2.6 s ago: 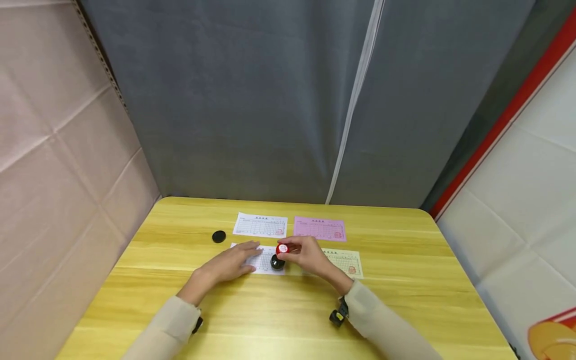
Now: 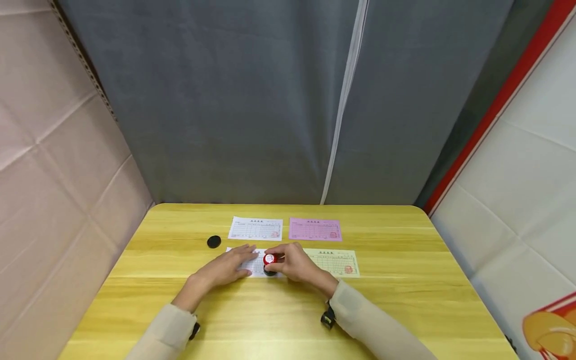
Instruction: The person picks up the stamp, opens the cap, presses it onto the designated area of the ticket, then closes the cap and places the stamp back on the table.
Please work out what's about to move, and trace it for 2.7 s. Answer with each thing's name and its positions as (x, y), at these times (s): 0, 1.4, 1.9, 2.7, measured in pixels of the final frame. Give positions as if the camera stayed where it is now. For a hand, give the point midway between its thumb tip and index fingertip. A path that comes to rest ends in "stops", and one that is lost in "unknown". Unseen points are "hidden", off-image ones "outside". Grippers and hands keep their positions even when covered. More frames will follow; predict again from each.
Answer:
red and black stamp: (270, 263) (269, 263) (270, 263) (283, 246)
right hand: (263, 264) (263, 263) (263, 262) (286, 240)

